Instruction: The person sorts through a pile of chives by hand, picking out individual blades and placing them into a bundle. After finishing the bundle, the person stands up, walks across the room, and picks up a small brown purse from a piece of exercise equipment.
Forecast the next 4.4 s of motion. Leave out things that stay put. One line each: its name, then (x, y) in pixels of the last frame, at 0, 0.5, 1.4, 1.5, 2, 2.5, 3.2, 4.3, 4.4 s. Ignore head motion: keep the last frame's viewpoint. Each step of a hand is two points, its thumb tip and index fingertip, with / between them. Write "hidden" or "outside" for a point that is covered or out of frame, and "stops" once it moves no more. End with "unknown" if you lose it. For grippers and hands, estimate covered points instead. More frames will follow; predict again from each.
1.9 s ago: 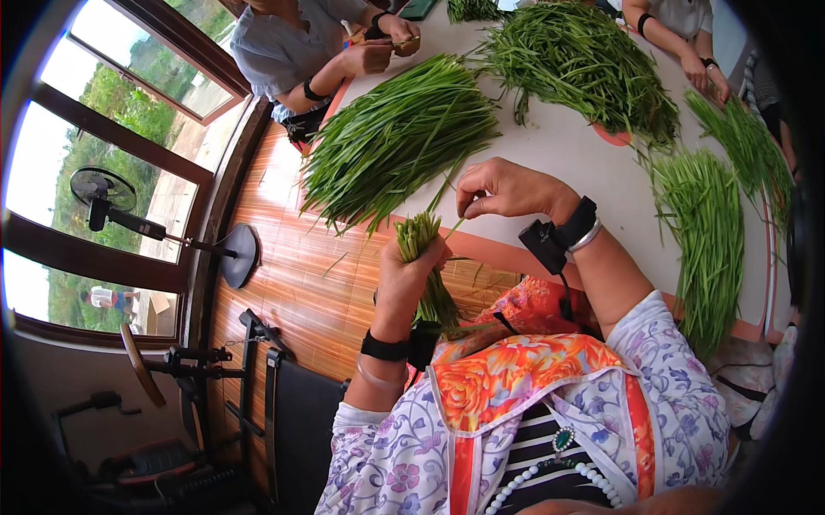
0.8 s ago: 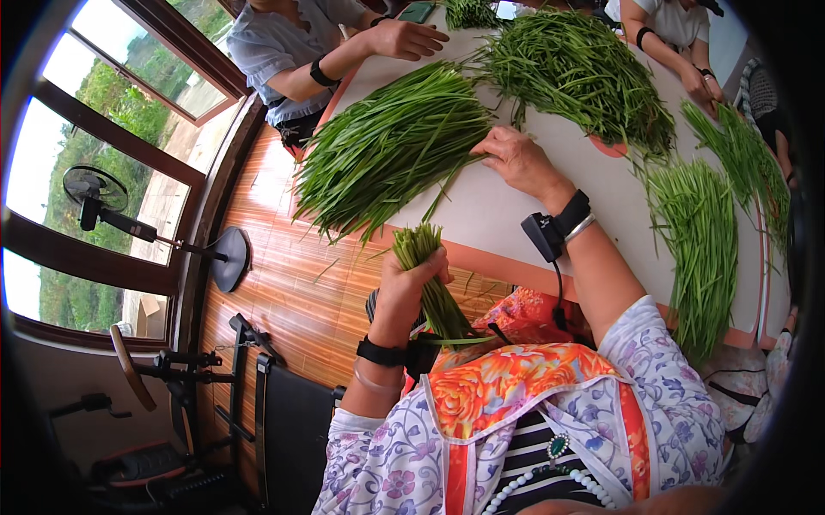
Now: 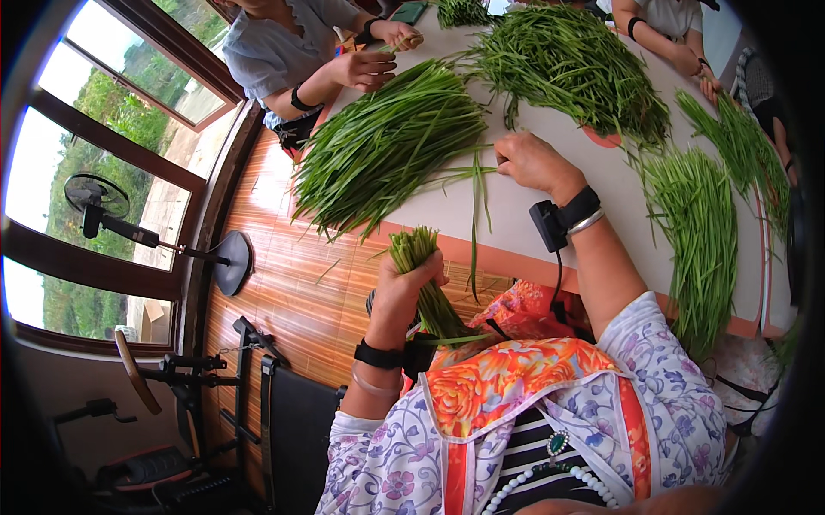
bundle of chives: (423, 276) (390, 272) (421, 243) (420, 245) (371, 285) (422, 259) (426, 258) (407, 252) (413, 248)
single chive blade: (474, 180) (441, 171) (454, 186) (457, 189) (422, 192) hidden hidden hidden hidden
left hand: (437, 250)/(440, 262) (406, 246)/(405, 256) (438, 218)/(438, 215) (436, 220)/(438, 216) (369, 256)/(372, 249) (435, 226)/(439, 224) (437, 227)/(441, 229) (426, 222)/(430, 219) (433, 225)/(439, 213)
right hand: (500, 163)/(504, 152) (493, 133)/(490, 130) (474, 153)/(469, 144) (478, 159)/(470, 150) (473, 163)/(475, 161) (443, 215)/(438, 206) (438, 210)/(438, 198) (462, 201)/(468, 191) (452, 221)/(458, 210)

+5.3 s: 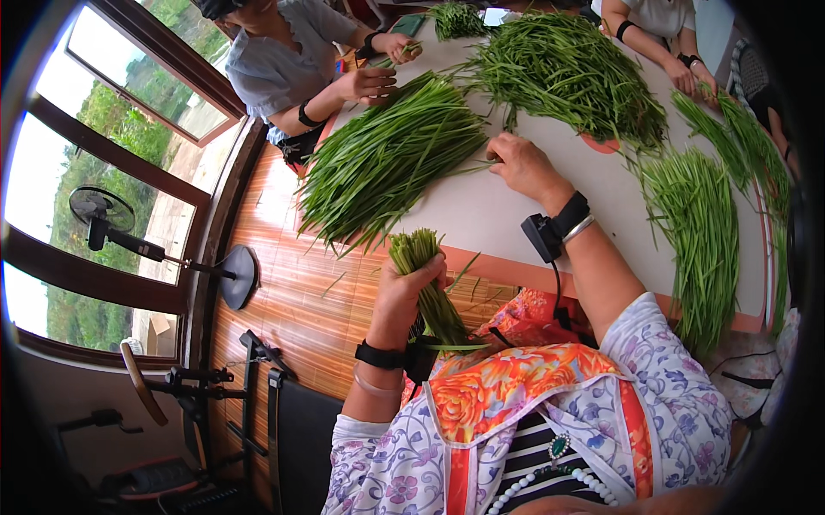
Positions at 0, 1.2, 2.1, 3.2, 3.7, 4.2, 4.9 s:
bundle of chives: (424, 277) (411, 254) (383, 298) (428, 282) (404, 294) (404, 283) (443, 246)
single chive blade: hidden hidden hidden hidden hidden (453, 167) (476, 231)
left hand: (441, 252)/(440, 257) (431, 227)/(435, 213) (394, 281)/(396, 266) (450, 267)/(449, 272) (419, 269)/(418, 267) (421, 261)/(420, 258) (465, 230)/(465, 221)
right hand: (493, 163)/(494, 154) (477, 201)/(477, 192) (504, 138)/(511, 133) (456, 256)/(455, 245) (481, 144)/(478, 133) (504, 154)/(505, 153) (489, 224)/(494, 215)

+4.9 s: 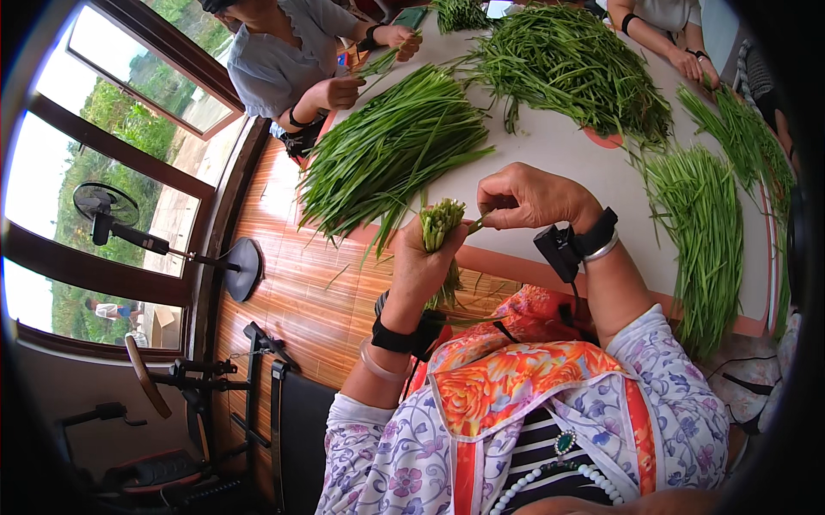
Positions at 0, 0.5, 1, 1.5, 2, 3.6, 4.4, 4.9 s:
bundle of chives: (441, 241) (435, 250) (391, 277) (396, 270) (406, 243) (354, 302) (431, 247) (422, 254)
single chive blade: hidden hidden (465, 158) (454, 167) (445, 186) hidden hidden hidden
left hand: (464, 225)/(463, 216) (458, 229)/(458, 233) (406, 250)/(405, 241) (414, 244)/(414, 251) (428, 223)/(425, 219) (353, 295)/(363, 277) (456, 230)/(454, 211) (443, 235)/(443, 224)
right hand: (487, 219)/(494, 210) (467, 211)/(461, 206) (503, 143)/(496, 137) (498, 157)/(501, 151) (489, 164)/(492, 166) (485, 150)/(479, 140) (473, 217)/(466, 207) (461, 179)/(465, 171)

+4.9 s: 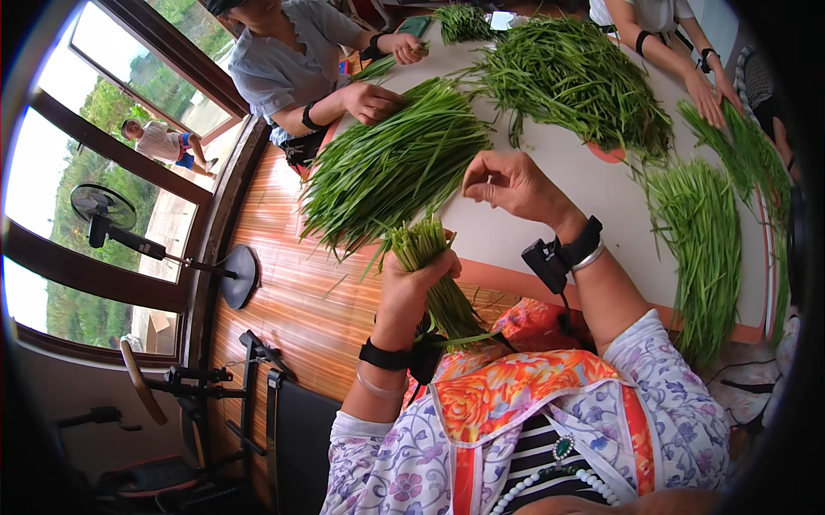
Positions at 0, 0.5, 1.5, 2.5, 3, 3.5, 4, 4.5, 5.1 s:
bundle of chives: (429, 268) (420, 281) (422, 285) (427, 270) (459, 244) (452, 256) (436, 263) (432, 262) (432, 275)
single chive blade: hidden (459, 196) (470, 211) (472, 199) hidden hidden hidden hidden hidden
single chive blade: hidden hidden hidden hidden hidden (458, 195) (468, 185) (419, 193) hidden
left hand: (451, 249)/(450, 238) (440, 262)/(438, 256) (446, 269)/(442, 256) (452, 251)/(448, 253) (473, 234)/(473, 214) (471, 246)/(468, 245) (455, 239)/(451, 238) (452, 245)/(452, 228) (451, 258)/(454, 248)
right hand: (469, 193)/(473, 185) (495, 164)/(492, 153) (502, 165)/(504, 156) (514, 176)/(518, 169) (485, 219)/(488, 214) (488, 178)/(479, 164) (507, 162)/(515, 159) (473, 193)/(477, 189) (451, 246)/(464, 237)

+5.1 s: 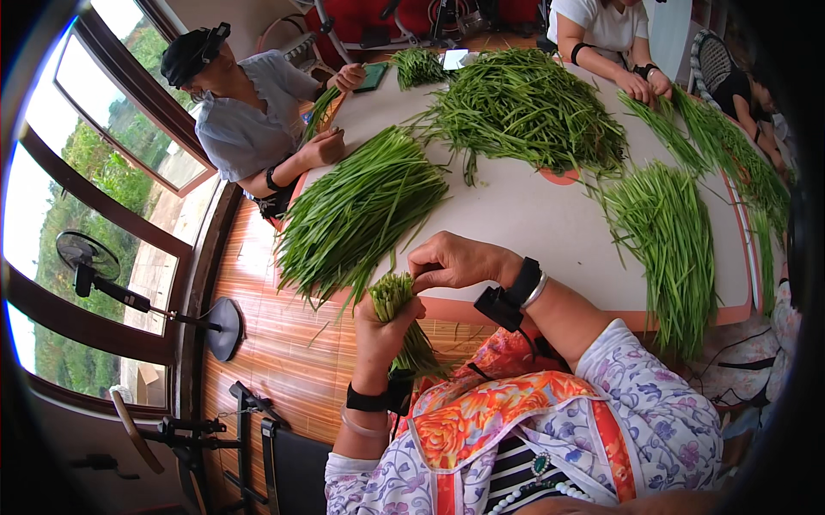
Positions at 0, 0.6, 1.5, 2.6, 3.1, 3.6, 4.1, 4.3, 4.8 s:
bundle of chives: (400, 315) (402, 324) (376, 358) (390, 345) (399, 343) (286, 400) (382, 336) (389, 334) (389, 316)
left hand: (415, 298)/(418, 289) (416, 304)/(418, 293) (380, 331)/(378, 329) (413, 328)/(412, 318) (416, 324)/(419, 315) (302, 389)/(286, 375) (397, 316)/(394, 306) (405, 314)/(402, 305) (403, 290)/(405, 293)
right hand: (414, 287)/(426, 277) (413, 294)/(419, 281) (443, 199)/(442, 194) (467, 285)/(464, 278) (415, 309)/(417, 301) (443, 204)/(439, 194) (455, 198)/(455, 192) (450, 201)/(454, 194) (458, 202)/(462, 198)

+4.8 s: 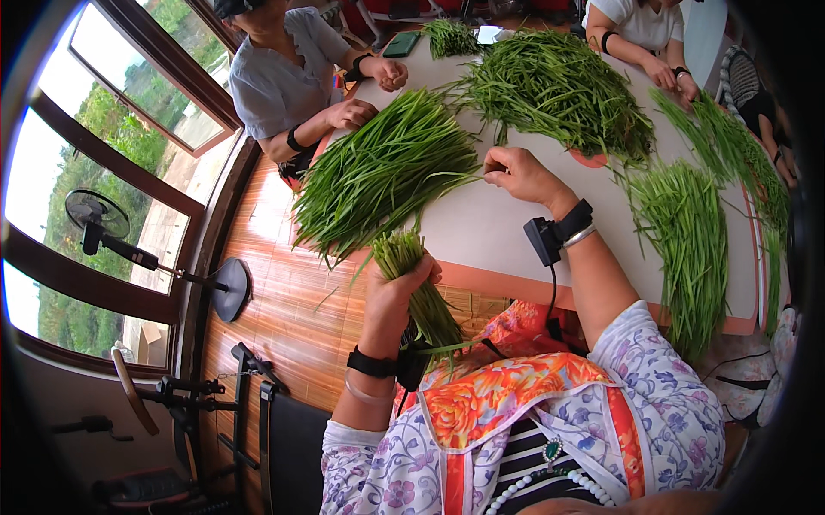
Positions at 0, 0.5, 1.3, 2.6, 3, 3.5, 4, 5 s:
bundle of chives: (411, 278) (424, 281) (422, 293) (411, 283) (399, 294) (392, 299) (405, 303) (385, 306)
single chive blade: hidden hidden hidden (489, 173) (457, 203) (434, 177) hidden hidden
left hand: (429, 252)/(430, 255) (442, 259)/(446, 248) (437, 267)/(436, 256) (435, 265)/(432, 252) (416, 271)/(411, 264) (413, 280)/(410, 273) (424, 286)/(423, 281) (400, 286)/(396, 274)
right hand: (488, 172)/(492, 167) (472, 257)/(469, 251) (487, 165)/(486, 156) (445, 236)/(446, 228) (510, 152)/(506, 144) (499, 155)/(502, 152) (447, 220)/(451, 215) (495, 182)/(486, 174)

